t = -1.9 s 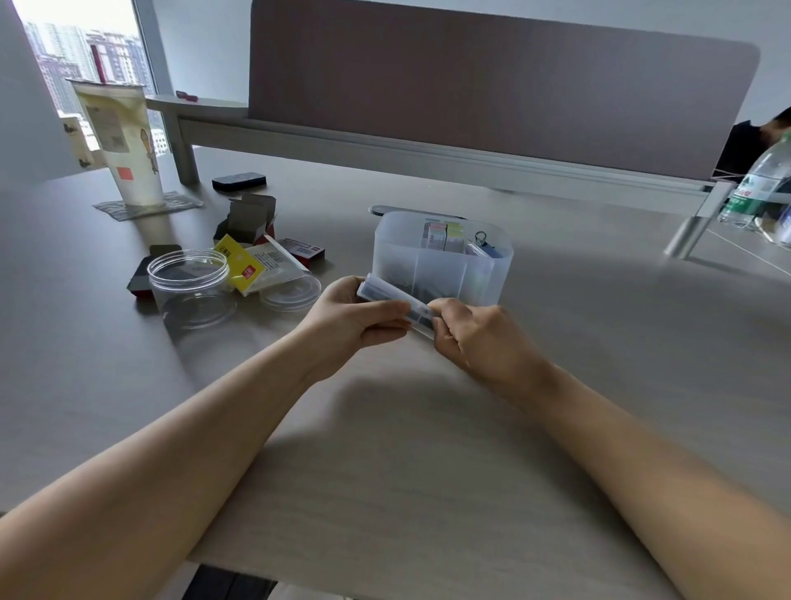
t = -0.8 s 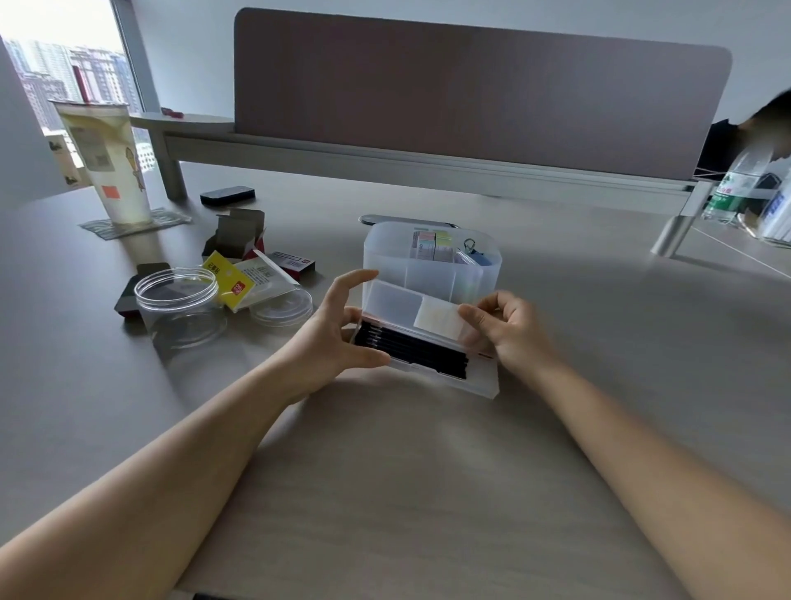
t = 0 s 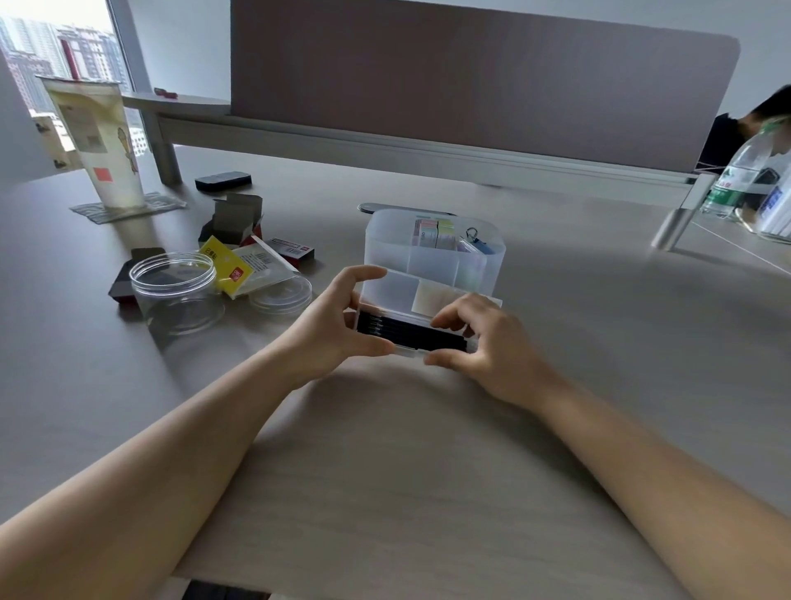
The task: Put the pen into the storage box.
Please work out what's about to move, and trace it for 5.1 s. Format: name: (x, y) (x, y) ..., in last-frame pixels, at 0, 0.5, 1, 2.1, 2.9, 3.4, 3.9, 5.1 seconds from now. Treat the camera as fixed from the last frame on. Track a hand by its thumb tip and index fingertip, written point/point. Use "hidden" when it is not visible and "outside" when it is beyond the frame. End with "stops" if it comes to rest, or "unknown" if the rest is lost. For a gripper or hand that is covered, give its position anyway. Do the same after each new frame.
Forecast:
clear plastic pen case: (423, 314) (414, 310) (386, 305) (367, 312) (371, 313) (368, 300) (302, 272) (299, 203)
bunch of black pens: (412, 333) (407, 328) (384, 323) (366, 312) (369, 309) (386, 244) (376, 187) (413, 170)
left hand: (396, 344)/(393, 267) (386, 333)/(388, 263) (355, 330)/(359, 260) (321, 341)/(341, 271) (325, 340)/(337, 271) (318, 329)/(328, 262) (262, 310)/(248, 213) (288, 227)/(267, 205)
right hand: (419, 353)/(428, 322) (418, 344)/(421, 323) (388, 336)/(386, 316) (372, 344)/(381, 330) (379, 344)/(387, 335) (377, 274)/(391, 279) (351, 190)/(361, 228) (383, 186)/(390, 191)

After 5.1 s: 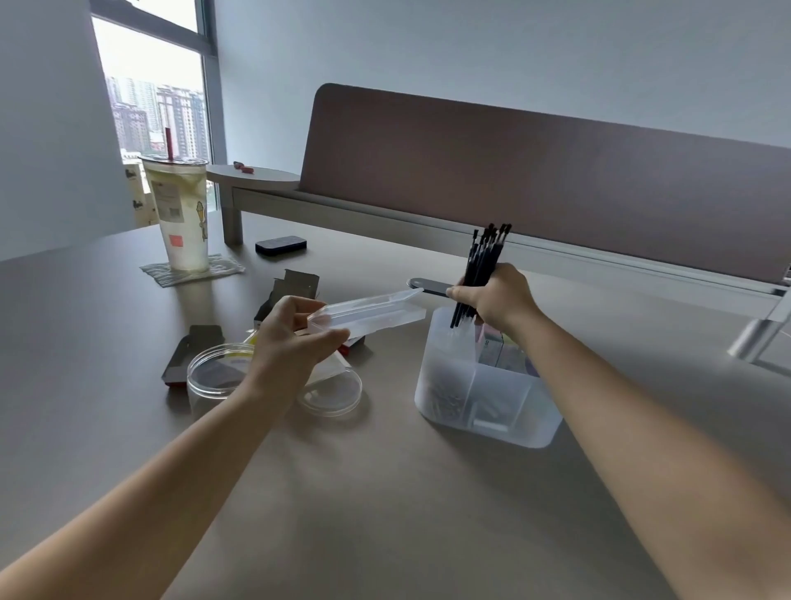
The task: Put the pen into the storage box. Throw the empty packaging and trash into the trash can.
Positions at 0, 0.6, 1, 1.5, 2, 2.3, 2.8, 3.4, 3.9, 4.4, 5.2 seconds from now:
clear plastic pen case: (367, 315) (367, 319) (322, 326) (142, 348) (41, 388) outside outside outside outside stops
bunch of black pens: (480, 272) (447, 307) stops
clear round plastic jar: (220, 377) (220, 377) (220, 377) (220, 377) (175, 382) outside outside outside outside stops
left hand: (348, 327)/(331, 307) (349, 330)/(335, 306) (297, 353)/(272, 332) (59, 387)/(15, 376) outside unknown
right hand: (447, 286)/(454, 292) (429, 303)/(451, 278) (409, 351)/(403, 323) (213, 412)/(253, 330) (122, 428)/(177, 326) outside outside outside outside outside (306, 402)/(345, 344)

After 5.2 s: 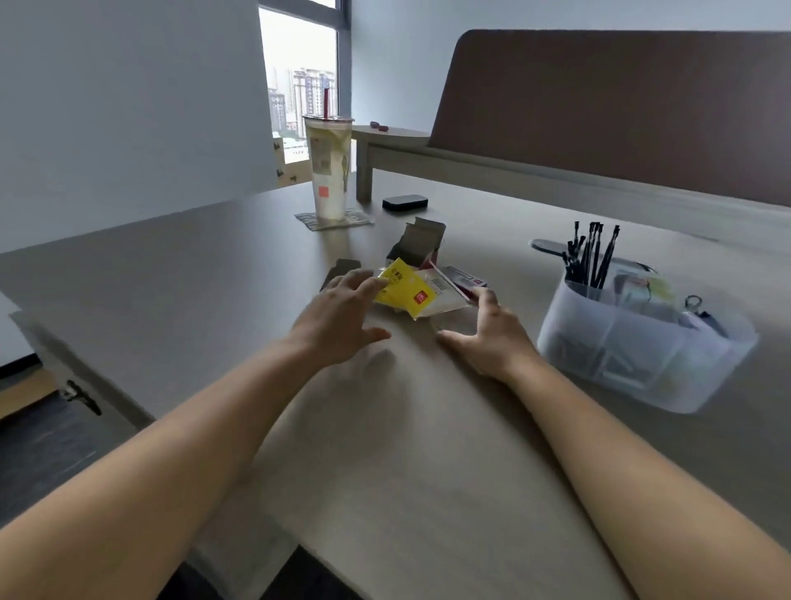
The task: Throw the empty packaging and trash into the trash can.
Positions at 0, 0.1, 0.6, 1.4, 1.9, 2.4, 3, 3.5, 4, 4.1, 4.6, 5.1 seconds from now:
clear round jar lid: (457, 323) (469, 325) (473, 325) (470, 326) (449, 304) (277, 334) (120, 522) outside outside stops
yellow and clear plastic wrappers: (418, 289) (418, 289) (407, 300) (404, 297) (376, 289) (57, 380) outside outside outside stops
left hand: (393, 332)/(388, 273) (411, 325)/(406, 263) (423, 324)/(395, 291) (393, 313)/(377, 304) (362, 258)/(342, 281) outside outside outside outside outside (18, 424)/(29, 360) (331, 319)/(320, 276)
right hand: (434, 331)/(470, 287) (446, 333)/(479, 290) (454, 334)/(486, 290) (453, 337)/(481, 294) (427, 317)/(457, 278) (208, 404)/(249, 306) outside/(9, 528) outside (21, 595)/(44, 559) outside/(14, 541) (124, 416)/(138, 368) (403, 320)/(419, 284)

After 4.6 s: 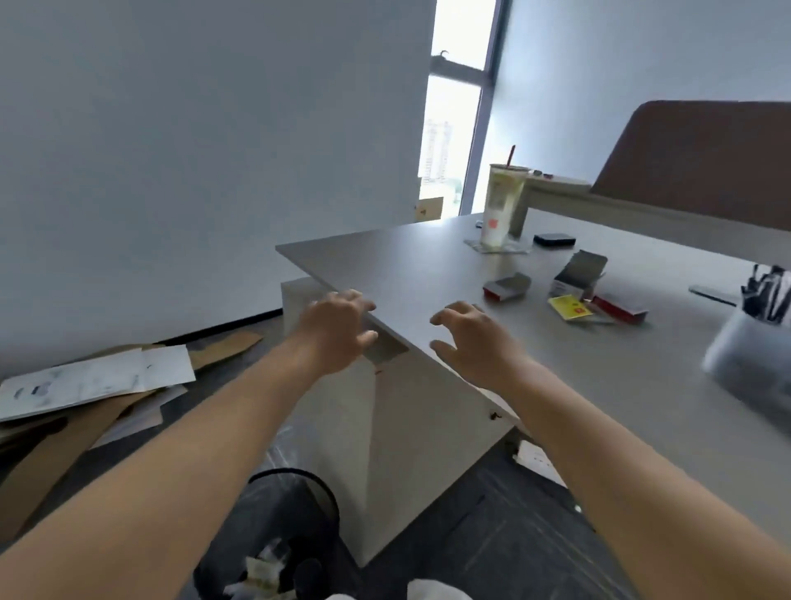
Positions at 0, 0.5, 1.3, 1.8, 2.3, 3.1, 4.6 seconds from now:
small yellow packet: (576, 309) (576, 309) (581, 308) (547, 298) (324, 366) (257, 510) hidden
open grey and red cardboard box: (507, 288) (507, 288) (512, 293) (479, 289) (255, 366) (253, 539) hidden
left hand: (377, 327)/(373, 297) (527, 313)/(516, 281) (512, 303)/(500, 279) (474, 301)/(467, 285) (246, 385)/(234, 357) (250, 524)/(236, 506) (550, 319)/(537, 290)
right hand: (430, 335)/(429, 312) (586, 324)/(599, 299) (593, 318)/(583, 304) (550, 299)/(552, 297) (339, 362)/(325, 359) (280, 513)/(280, 495) (617, 332)/(628, 308)

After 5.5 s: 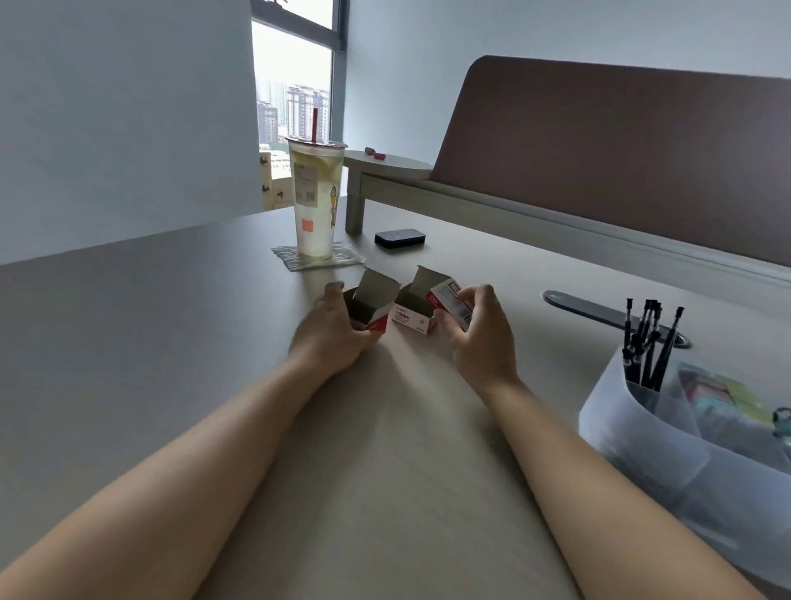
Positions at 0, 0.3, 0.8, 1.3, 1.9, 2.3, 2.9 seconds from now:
open red and white cardboard box: (370, 304) (347, 301) (355, 301) (338, 304) outside outside outside
open red and white cardboard box: (417, 304) (414, 305) (417, 301) (407, 302) (44, 474) outside outside
small flat red staple box: (450, 303) (432, 291) (424, 301) (416, 302) (32, 500) outside outside
left hand: (384, 325)/(345, 278) (358, 322)/(328, 277) (364, 321)/(337, 282) (348, 322)/(322, 279) outside outside outside
right hand: (438, 310)/(459, 295) (421, 293)/(432, 285) (407, 318)/(422, 290) (403, 315)/(415, 289) (29, 522)/(59, 434) outside outside

